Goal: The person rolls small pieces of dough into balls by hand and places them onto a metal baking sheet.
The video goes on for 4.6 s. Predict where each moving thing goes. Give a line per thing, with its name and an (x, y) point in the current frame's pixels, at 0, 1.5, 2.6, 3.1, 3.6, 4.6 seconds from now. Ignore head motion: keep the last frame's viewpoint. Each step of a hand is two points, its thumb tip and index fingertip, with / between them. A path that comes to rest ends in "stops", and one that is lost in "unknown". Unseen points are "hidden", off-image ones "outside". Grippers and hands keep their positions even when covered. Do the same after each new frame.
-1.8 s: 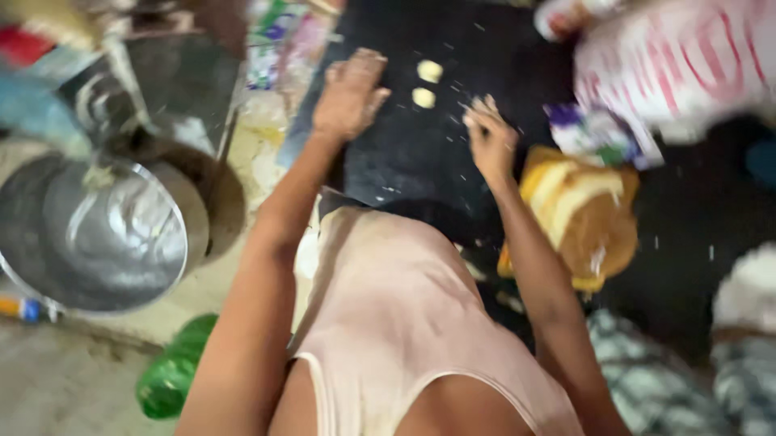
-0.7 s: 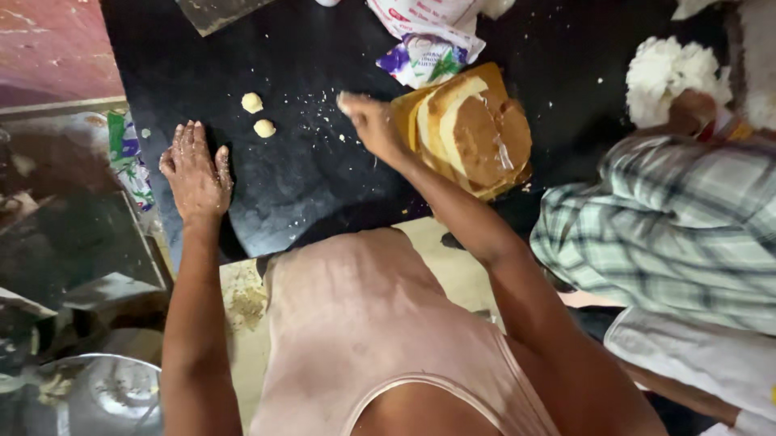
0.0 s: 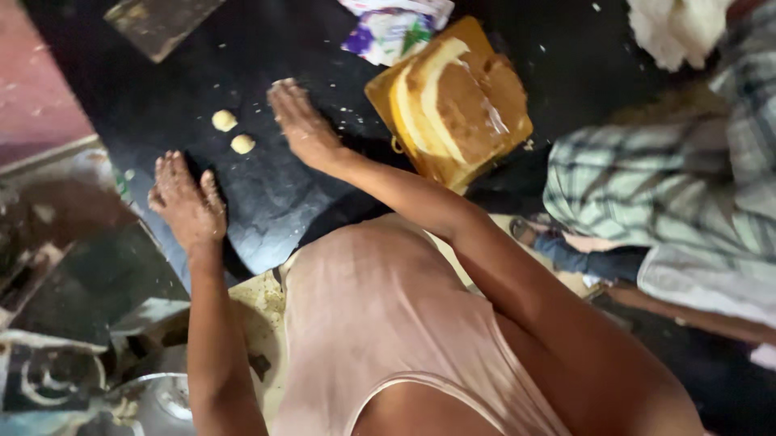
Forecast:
small dough ball: hidden (315, 94) (312, 120) (304, 94) (297, 93) hidden
left hand: (208, 173)/(175, 155) (211, 153)/(175, 134) (216, 152)/(187, 131) stops
right hand: (291, 123)/(276, 95) (327, 84)/(328, 76) (330, 143)/(309, 127) (318, 109)/(301, 102) (307, 108)/(291, 94) (278, 86)/(260, 77)

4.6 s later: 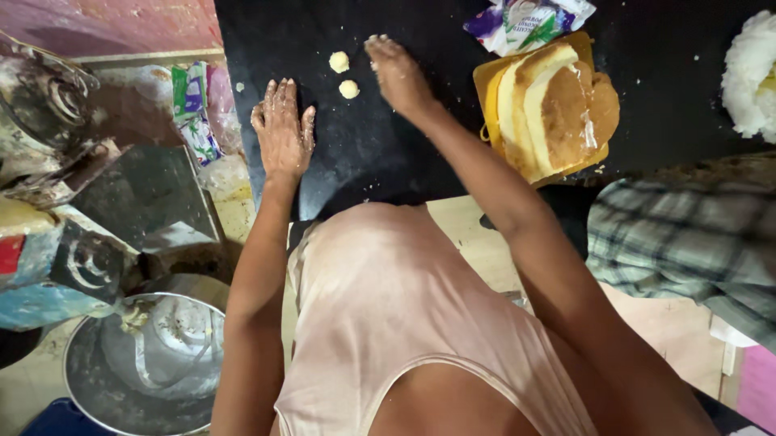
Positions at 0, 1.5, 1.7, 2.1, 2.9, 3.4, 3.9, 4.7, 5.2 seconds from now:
small dough ball: hidden (395, 65) (391, 52) (397, 53) (408, 54) (402, 51) (393, 65) (379, 86) (386, 83)
left hand: (309, 108)/(289, 81) (298, 107)/(275, 82) (298, 107)/(275, 82) (295, 105)/(272, 81) (295, 103)/(272, 78) (295, 101)/(270, 76) (290, 113)/(269, 88) stops
right hand: (385, 59)/(371, 44) (396, 69)/(387, 44) (399, 64)/(388, 57) (395, 59)/(379, 49) (415, 74)/(398, 58) (411, 68)/(398, 54) (396, 75)/(389, 65) (387, 80)/(384, 60) (386, 78)/(392, 54)

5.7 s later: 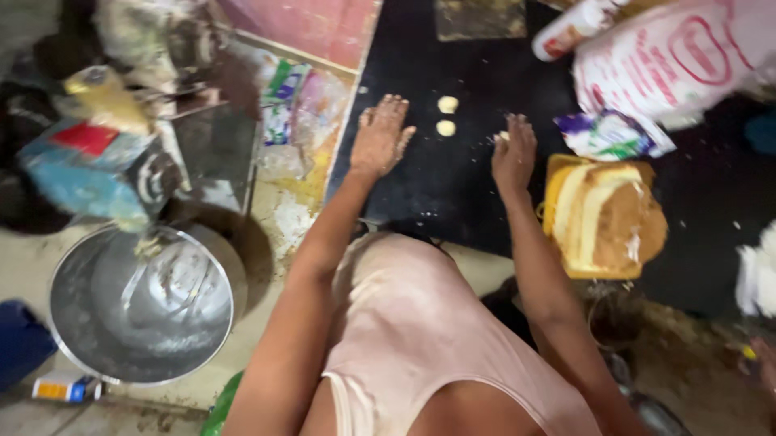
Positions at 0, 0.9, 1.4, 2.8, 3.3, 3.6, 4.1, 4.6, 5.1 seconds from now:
small dough ball: (503, 138) (507, 144) (509, 147) (461, 122) stops
pale dough ball: (447, 105) (447, 105) (447, 105) hidden (432, 84) (353, 9) (18, 73) (179, 107) (302, 154)
pale dough ball: (446, 127) (446, 127) (446, 127) (446, 127) (446, 127) (446, 127) (446, 127) (446, 127) (369, 94)
metal baking tray: hidden hidden hidden hidden hidden hidden (72, 77) (178, 105) (305, 143)
right hand: (501, 141)/(509, 127) (511, 138)/(512, 132) (503, 155)/(515, 134) (376, 98)/(388, 63) (418, 84)/(417, 69) (337, 21)/outside (34, 82)/outside (406, 64)/(414, 31) (374, 102)/(364, 87)

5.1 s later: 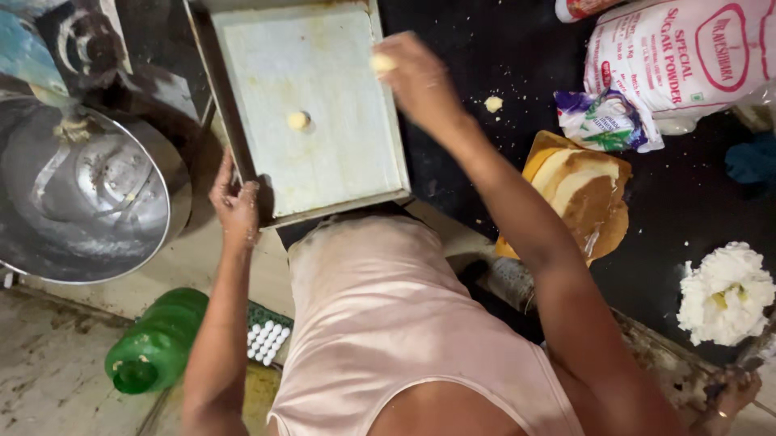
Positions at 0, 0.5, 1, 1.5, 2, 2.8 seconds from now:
small dough ball: (493, 104) (409, 89) (311, 73) (130, 230) outside hidden
pale dough ball: (297, 120) (302, 117) (303, 129) (189, 246) (56, 329) hidden
pale dough ball: (382, 63) (328, 67) (254, 120) (185, 171) (0, 260) hidden
metal baking tray: (303, 109) (296, 96) (312, 112) (187, 227) (38, 326) hidden
left hand: (253, 187)/(231, 150) (261, 183)/(234, 145) (264, 176)/(248, 166) (197, 304)/(191, 300) (108, 378)/(100, 372) (28, 200)/(2, 205)
right hand: (391, 81)/(383, 62) (475, 88)/(489, 67) (325, 88)/(312, 76) (192, 122)/(187, 115) (181, 112)/(167, 102) (417, 32)/(349, 23)

